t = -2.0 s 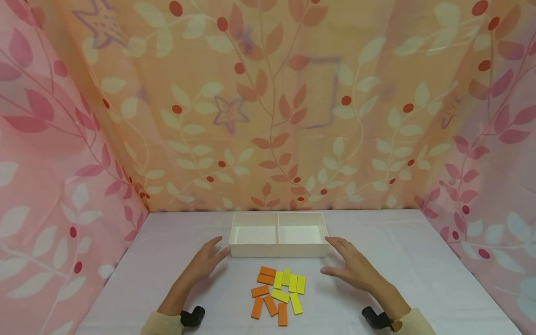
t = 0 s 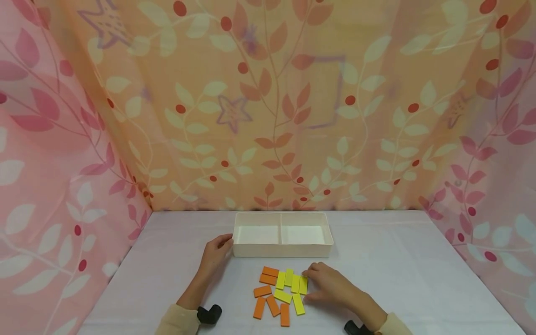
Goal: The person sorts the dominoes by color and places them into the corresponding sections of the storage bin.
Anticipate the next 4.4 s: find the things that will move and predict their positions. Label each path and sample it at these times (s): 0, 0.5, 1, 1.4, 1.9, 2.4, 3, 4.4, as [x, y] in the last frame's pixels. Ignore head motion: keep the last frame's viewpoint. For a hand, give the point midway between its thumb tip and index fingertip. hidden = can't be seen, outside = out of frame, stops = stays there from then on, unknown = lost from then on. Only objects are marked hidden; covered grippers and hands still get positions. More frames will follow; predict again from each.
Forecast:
yellow domino: [303, 286] [303, 285] [304, 284] [306, 281] [306, 265] [298, 240] [275, 225] [243, 235]
right hand: [301, 292] [301, 293] [301, 291] [303, 286] [304, 269] [296, 245] [272, 230] [240, 238]

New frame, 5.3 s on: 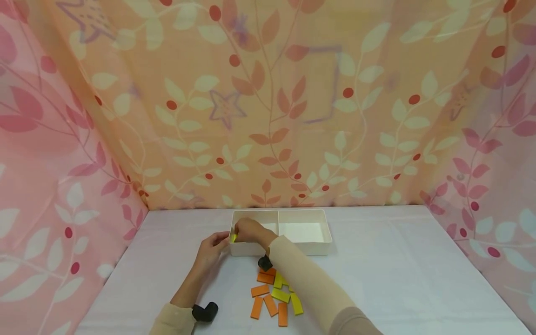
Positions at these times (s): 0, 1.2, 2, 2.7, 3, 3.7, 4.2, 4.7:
right hand: [234, 241] [238, 234] [250, 243] [278, 272] [284, 286] [291, 309] [293, 311] [291, 313]

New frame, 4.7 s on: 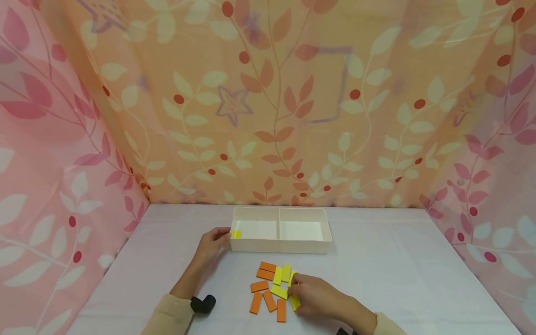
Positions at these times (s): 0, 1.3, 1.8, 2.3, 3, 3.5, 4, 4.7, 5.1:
yellow domino: [295, 302] [300, 298] [299, 292] [300, 272] [295, 249] [287, 238] [279, 228] [270, 224] [263, 224]
right hand: [291, 310] [295, 305] [296, 299] [297, 276] [292, 252] [285, 241] [276, 232] [267, 229] [260, 228]

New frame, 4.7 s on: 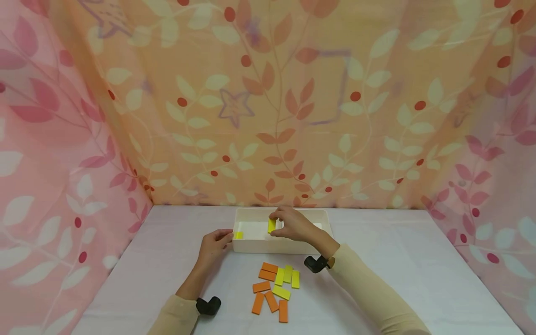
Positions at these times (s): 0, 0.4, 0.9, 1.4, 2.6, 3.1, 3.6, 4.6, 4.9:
yellow domino: [271, 225] [265, 225] [255, 225] [252, 226] [247, 234] stops
right hand: [269, 229] [262, 229] [252, 229] [248, 229] [244, 229] [258, 228] [277, 242] [291, 279] [294, 282]

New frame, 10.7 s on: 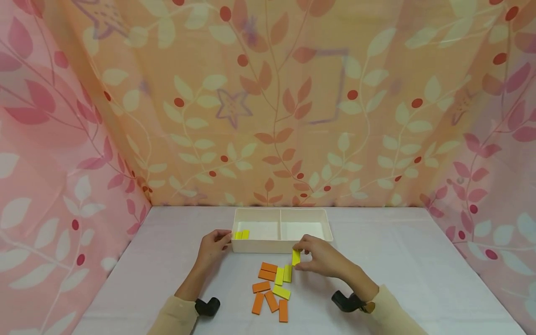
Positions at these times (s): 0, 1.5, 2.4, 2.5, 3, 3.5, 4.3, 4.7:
yellow domino: [296, 258] [280, 228] [259, 224] [257, 224] [251, 228] [251, 233] stops
right hand: [293, 262] [277, 233] [255, 227] [254, 228] [248, 231] [249, 235] [251, 230] [258, 238]

